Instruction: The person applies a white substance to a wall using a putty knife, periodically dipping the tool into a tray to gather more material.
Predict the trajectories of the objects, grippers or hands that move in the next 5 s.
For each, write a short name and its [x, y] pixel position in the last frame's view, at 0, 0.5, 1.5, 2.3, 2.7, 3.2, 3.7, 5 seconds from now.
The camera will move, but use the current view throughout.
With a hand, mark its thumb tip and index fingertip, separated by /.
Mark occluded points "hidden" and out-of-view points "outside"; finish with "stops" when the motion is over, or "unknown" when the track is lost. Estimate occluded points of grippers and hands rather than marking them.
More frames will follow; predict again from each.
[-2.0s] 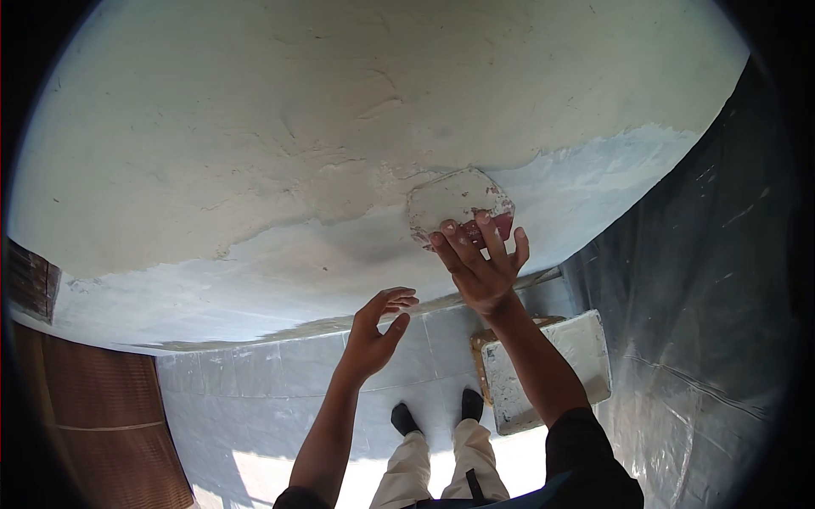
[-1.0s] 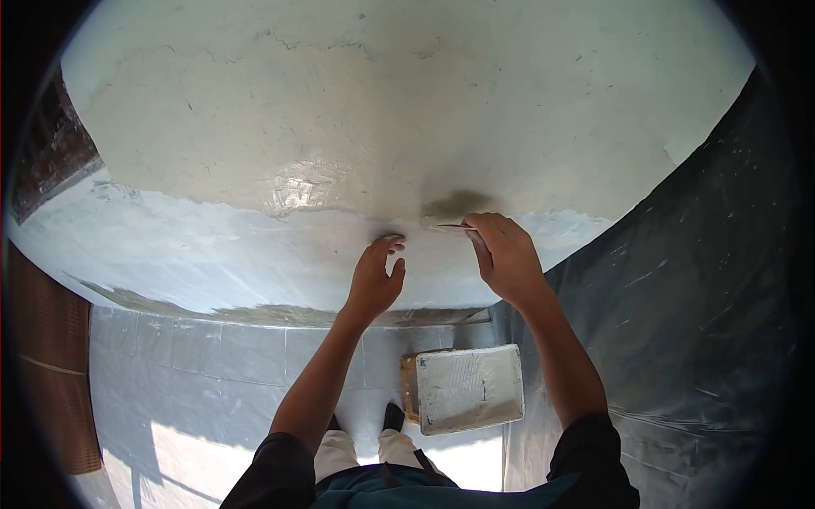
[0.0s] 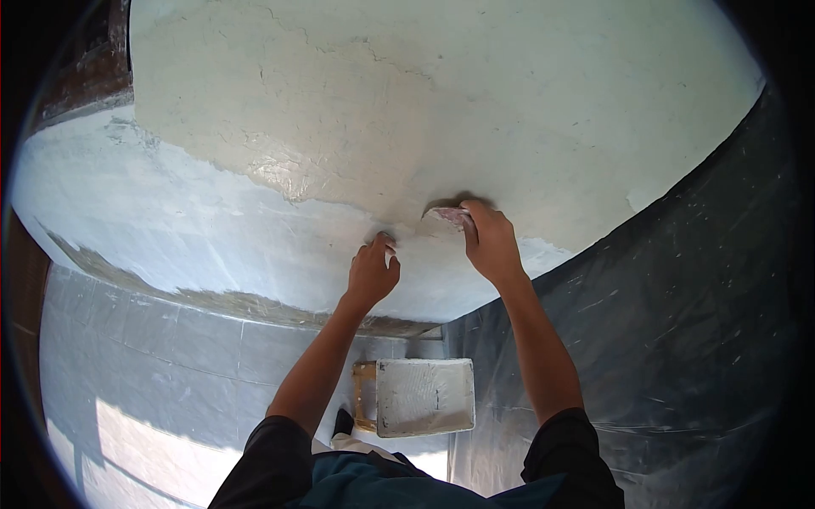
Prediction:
plaster-coated red putty scraper: [451, 219] [454, 220] [454, 233] [457, 214] [449, 225] [471, 219] [459, 227] [451, 222]
right hand: [468, 221]/[465, 207] [471, 221]/[467, 205] [472, 235]/[467, 220] [477, 214]/[473, 200] [466, 225]/[462, 211] [484, 221]/[485, 209] [477, 228]/[477, 216] [474, 222]/[474, 212]

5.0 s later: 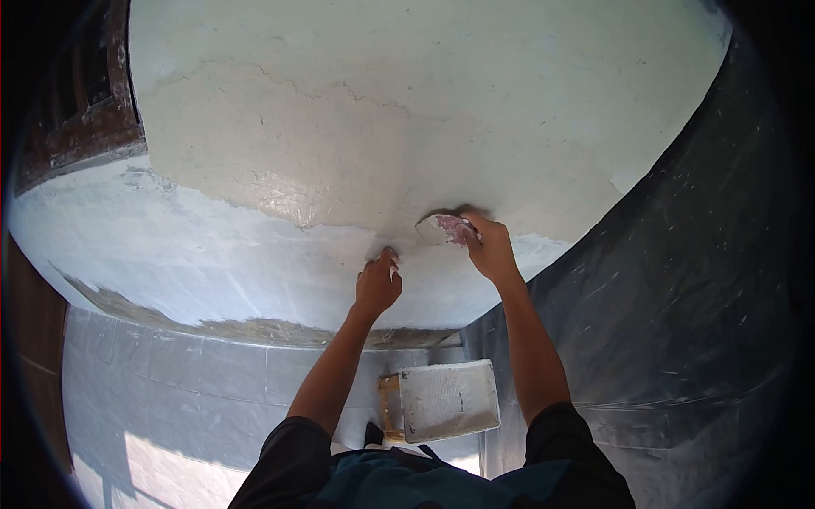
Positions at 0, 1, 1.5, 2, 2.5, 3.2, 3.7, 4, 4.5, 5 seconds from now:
plaster-coated red putty scraper: [446, 229] [464, 243] [441, 238] [464, 247] [444, 238] [447, 246] [438, 227] [439, 221] [448, 220] [461, 221]
left hand: [394, 275]/[394, 261] [384, 276]/[385, 264] [382, 278]/[385, 266] [378, 276]/[381, 264] [377, 273]/[381, 263] [377, 274]/[381, 262] [379, 270]/[382, 262] stops
right hand: [466, 227]/[465, 218] [477, 248]/[476, 238] [462, 246]/[462, 236] [478, 252]/[475, 245] [462, 245]/[461, 236] [460, 248]/[458, 241] [450, 223]/[447, 218] [449, 220]/[447, 214] [459, 218]/[458, 210] [470, 218]/[467, 209]

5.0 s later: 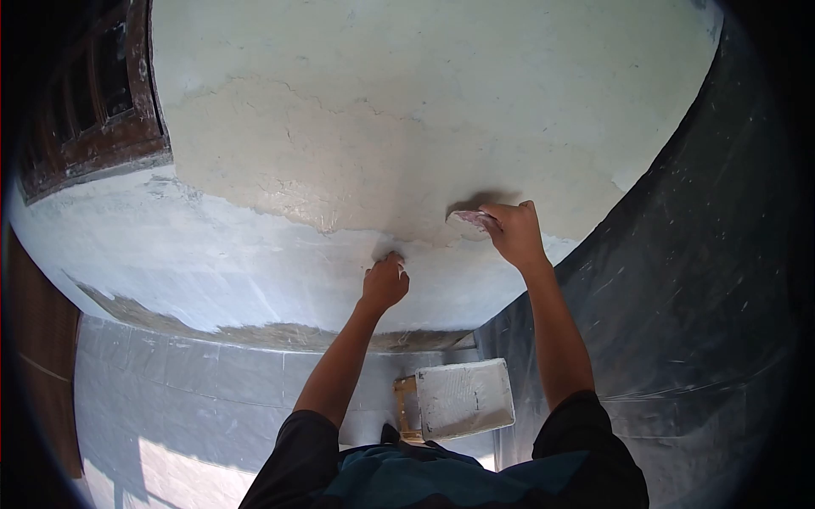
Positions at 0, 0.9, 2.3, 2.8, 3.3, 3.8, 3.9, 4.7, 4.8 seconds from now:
plaster-coated red putty scraper: [474, 223] [465, 244] [464, 341] [500, 409] [498, 412] [495, 411] [495, 411] [469, 399] [469, 393]
left hand: [402, 274]/[399, 261] [402, 279]/[399, 263] [430, 345]/[429, 332] [443, 408]/[444, 397] [439, 419]/[442, 408] [436, 420]/[439, 410] [433, 420]/[436, 410] [420, 404]/[422, 390] [422, 401]/[425, 384]
right hand: [482, 219]/[479, 212] [480, 252]/[479, 243] [480, 340]/[477, 337] [506, 411]/[506, 412] [499, 414]/[501, 410] [497, 408]/[497, 412] [497, 407]/[497, 413] [479, 401]/[477, 402] [479, 396]/[477, 396]

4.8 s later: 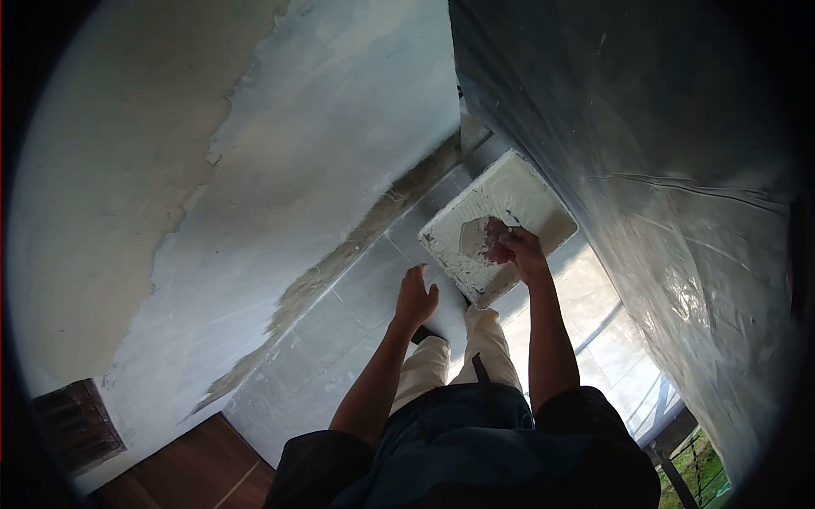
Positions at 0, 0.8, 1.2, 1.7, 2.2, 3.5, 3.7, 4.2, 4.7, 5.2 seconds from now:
plaster-coated red putty scraper: [485, 239] [254, 160] [250, 152] [261, 150] [280, 173] [274, 133] [246, 155] [246, 176] [248, 184] [257, 174]
left hand: [433, 287]/[424, 264] [263, 253]/[235, 225] [246, 252]/[229, 225] [245, 243]/[229, 224] [252, 235]/[240, 213] [252, 241]/[242, 214] [251, 243]/[243, 216] [242, 256]/[231, 240] [242, 256]/[230, 239] unknown
right hand: [501, 237]/[500, 236] [288, 182]/[274, 156] [272, 184]/[246, 170] [268, 180]/[247, 165] [292, 204]/[274, 190] [286, 118]/[284, 105] [265, 150]/[262, 141] [265, 176]/[260, 169] [267, 182]/[261, 170] [277, 173]/[271, 163]

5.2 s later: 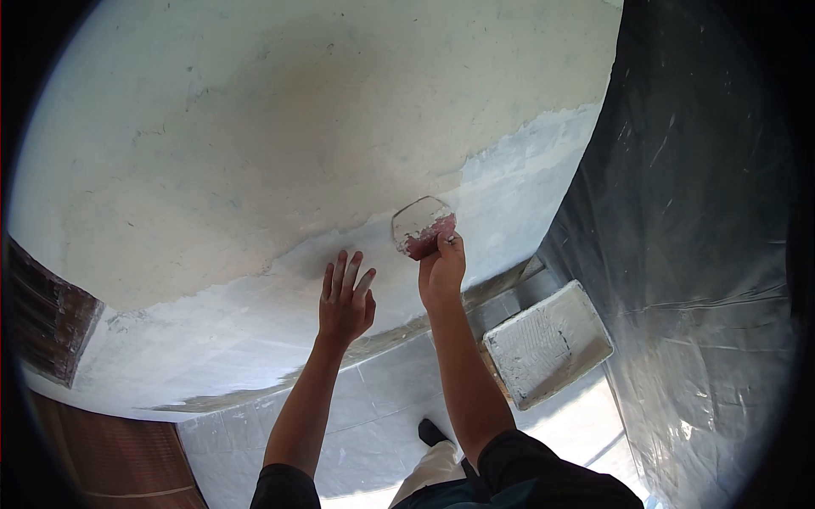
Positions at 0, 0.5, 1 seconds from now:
plaster-coated red putty scraper: [423, 228] [435, 211] [417, 229]
right hand: [442, 236]/[440, 225] [447, 228]/[444, 216] [424, 243]/[422, 233]

